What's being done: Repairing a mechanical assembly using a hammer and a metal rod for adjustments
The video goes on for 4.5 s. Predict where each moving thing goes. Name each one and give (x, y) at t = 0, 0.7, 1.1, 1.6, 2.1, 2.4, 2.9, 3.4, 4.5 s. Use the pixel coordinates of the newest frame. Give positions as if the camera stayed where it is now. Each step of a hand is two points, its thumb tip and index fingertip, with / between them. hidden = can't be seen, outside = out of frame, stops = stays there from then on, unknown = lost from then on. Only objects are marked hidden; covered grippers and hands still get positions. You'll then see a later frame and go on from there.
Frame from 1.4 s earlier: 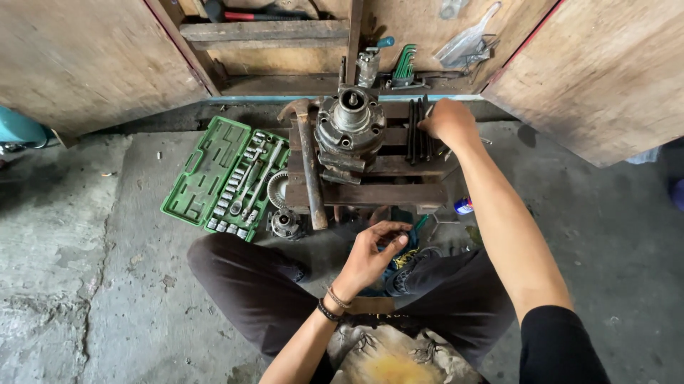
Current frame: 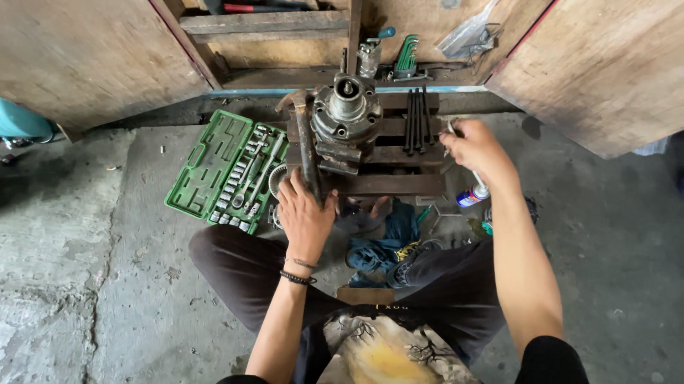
claw hammer: (306, 147) (306, 147) (306, 147) (306, 147) (306, 147) (305, 149) (298, 146) (252, 137) (324, 234)
silver L-shaped metal rod (hex key): (464, 155) (400, 172) (417, 177) (434, 169) (450, 165) (433, 175) (423, 179) (418, 175) (404, 201)
left hand: (337, 197)/(299, 171) (400, 209)/(397, 222) (401, 220)/(401, 219) (342, 209)/(347, 203) (313, 195)/(304, 182) (330, 199)/(300, 177) (311, 193)/(290, 175) (269, 190)/(255, 184) (327, 257)/(322, 266)
right hand: (442, 136)/(443, 139) (394, 188)/(389, 175) (407, 183)/(410, 180) (427, 175)/(432, 173) (448, 169)/(448, 164) (431, 179)/(431, 173) (420, 184)/(423, 178) (416, 182)/(416, 175) (405, 208)/(406, 201)

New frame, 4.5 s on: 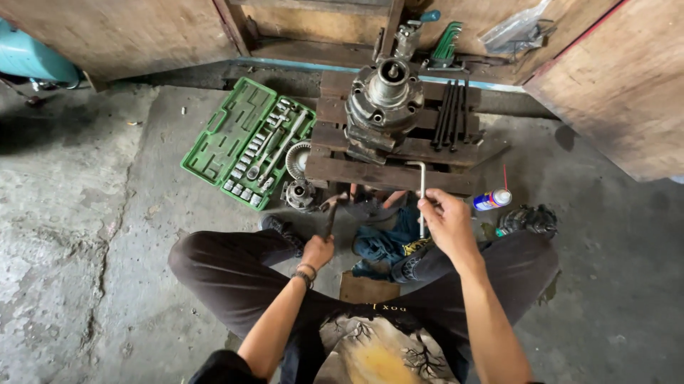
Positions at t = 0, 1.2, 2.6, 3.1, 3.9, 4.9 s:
claw hammer: (331, 218) (341, 231) (345, 227) (289, 205) (301, 192) (328, 199)
silver L-shaped metal rod (hex key): (422, 196) (444, 167) (435, 165) (432, 157) (411, 152) (395, 111)
left hand: (332, 242)/(325, 250) (320, 240)/(316, 243) (337, 236)/(326, 241) (281, 221)/(271, 228) (299, 210)/(305, 223) (328, 212)/(329, 220)
right hand: (422, 204)/(423, 197) (455, 174)/(447, 170) (442, 174)/(440, 169) (439, 171)/(438, 166) (419, 160)/(418, 157) (403, 121)/(401, 117)

